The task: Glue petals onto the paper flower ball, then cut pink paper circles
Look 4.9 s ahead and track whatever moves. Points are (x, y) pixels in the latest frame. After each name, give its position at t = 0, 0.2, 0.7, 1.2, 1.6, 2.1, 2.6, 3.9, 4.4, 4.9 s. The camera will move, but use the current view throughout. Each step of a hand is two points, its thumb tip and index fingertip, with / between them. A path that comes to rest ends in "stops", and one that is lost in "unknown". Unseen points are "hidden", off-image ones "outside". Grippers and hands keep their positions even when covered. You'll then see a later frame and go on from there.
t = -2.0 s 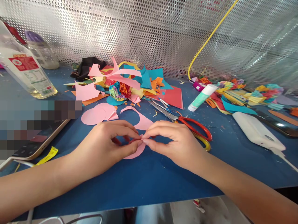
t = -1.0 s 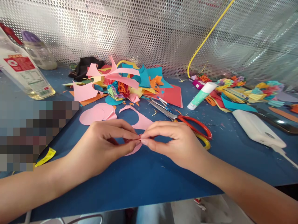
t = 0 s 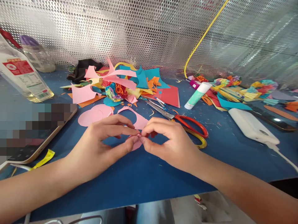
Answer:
pleated pink paper petal: (137, 142) (135, 145) (136, 143) (137, 147) (137, 144) (137, 151) (139, 144) (131, 154) (131, 156) (132, 157)
left hand: (139, 139)/(141, 138) (137, 139)/(139, 141) (137, 137)/(135, 139) (137, 138)/(138, 138) (136, 138)/(135, 140) (138, 144)/(133, 146) (134, 139)/(139, 140) (135, 143)/(135, 147) (132, 150)/(134, 153) (131, 150)/(135, 154)
right hand: (143, 138)/(143, 141) (142, 139)/(141, 143) (141, 137)/(138, 140) (141, 138)/(140, 143) (142, 140)/(138, 141) (139, 143)/(136, 146) (144, 138)/(142, 141) (136, 145)/(137, 145) (138, 146)/(134, 146) (138, 146)/(133, 148)

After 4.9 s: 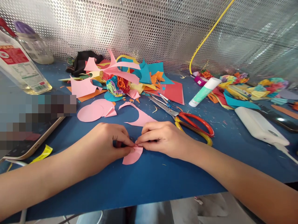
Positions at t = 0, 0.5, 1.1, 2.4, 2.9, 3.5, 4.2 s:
pleated pink paper petal: (133, 155) (134, 154) (138, 138) (143, 142) (141, 141) (139, 143) (136, 136)
left hand: (133, 148)/(137, 151) (133, 149)/(135, 156) (135, 136)/(141, 140) (138, 143)/(146, 145) (138, 139)/(143, 142) (139, 145)/(137, 149) (139, 145)/(136, 146)
right hand: (140, 144)/(135, 146) (145, 141)/(140, 142) (143, 135)/(139, 135) (146, 139)/(145, 142) (147, 139)/(147, 143) (143, 145)/(141, 148) (147, 142)/(141, 144)

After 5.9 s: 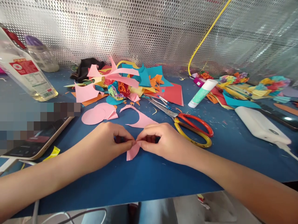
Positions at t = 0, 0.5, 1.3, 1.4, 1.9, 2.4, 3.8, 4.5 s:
pleated pink paper petal: (133, 150) (134, 151) (134, 151) (134, 151) (134, 150) (138, 136) (140, 144) (140, 147)
left hand: (135, 142)/(135, 150) (135, 143)/(133, 147) (133, 142)/(134, 148) (133, 143)/(134, 148) (133, 141)/(130, 147) (140, 135)/(139, 140) (141, 140)/(142, 141) (140, 143)/(143, 145)
right hand: (140, 143)/(137, 146) (141, 141)/(138, 144) (139, 141)/(136, 144) (139, 142)/(135, 145) (143, 139)/(142, 138) (145, 132)/(141, 134) (144, 140)/(144, 141) (144, 142)/(146, 147)

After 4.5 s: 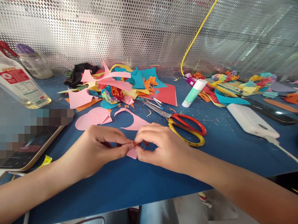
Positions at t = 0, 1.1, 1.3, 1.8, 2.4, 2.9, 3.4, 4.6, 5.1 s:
pleated pink paper petal: (133, 151) (132, 148) (131, 148) (132, 148) (131, 147) (133, 145) (130, 147) (111, 111) (84, 115)
left hand: (132, 147)/(135, 149) (132, 143)/(128, 143) (129, 142)/(126, 145) (132, 148)/(127, 146) (132, 149)/(128, 146) (132, 151)/(135, 151) (133, 146)/(132, 146) (113, 114)/(107, 113) (91, 115)/(88, 115)
right hand: (137, 146)/(139, 151) (134, 145)/(135, 148) (134, 144)/(136, 148) (133, 146)/(135, 150) (135, 146)/(135, 150) (136, 144)/(135, 148) (133, 146)/(133, 149) (137, 136)/(134, 129) unknown

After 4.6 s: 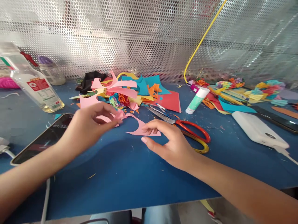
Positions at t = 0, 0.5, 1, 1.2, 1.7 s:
pleated pink paper petal: (120, 116) (94, 119) hidden hidden hidden
pink paper circle: (94, 125) (94, 125) (94, 127) (117, 120) (125, 130)
left hand: (122, 119)/(116, 118) (100, 118)/(97, 119) (99, 127)/(103, 121) (121, 125)/(123, 120) (128, 130)/(128, 132)

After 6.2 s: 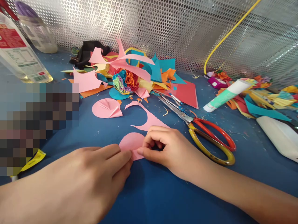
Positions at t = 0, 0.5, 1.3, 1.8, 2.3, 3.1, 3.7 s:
pink paper circle: (133, 146) (136, 147) (133, 150) (131, 161) (140, 154) (138, 163) (138, 157)
right hand: (139, 150)/(148, 154) (152, 162)/(153, 164) (141, 162)/(139, 156) (156, 166)/(150, 170) (147, 157)/(159, 160) (145, 162)/(147, 157) (138, 168)/(142, 146)

